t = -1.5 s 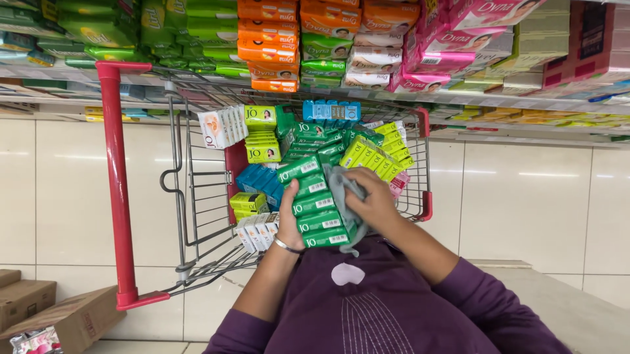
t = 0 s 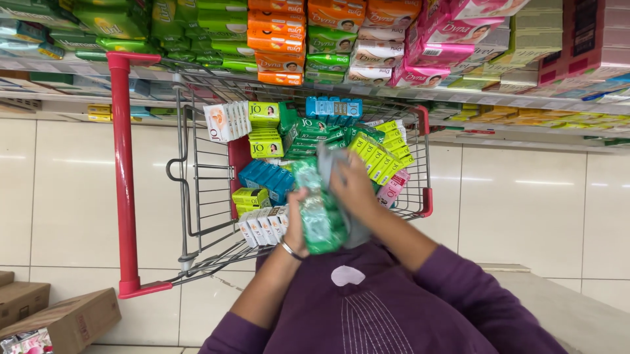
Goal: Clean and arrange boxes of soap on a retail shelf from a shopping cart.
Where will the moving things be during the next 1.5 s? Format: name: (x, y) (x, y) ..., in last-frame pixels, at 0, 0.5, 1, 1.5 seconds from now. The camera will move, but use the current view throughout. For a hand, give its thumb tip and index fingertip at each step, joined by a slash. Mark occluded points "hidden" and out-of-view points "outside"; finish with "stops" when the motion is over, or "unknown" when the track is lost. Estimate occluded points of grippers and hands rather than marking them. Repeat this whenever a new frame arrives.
grey cleaning cloth: (337, 177) (325, 179) (332, 190) (338, 186)
right hand: (332, 173)/(331, 161) (324, 186)/(315, 163) (334, 199)/(318, 178) (334, 195)/(344, 159)

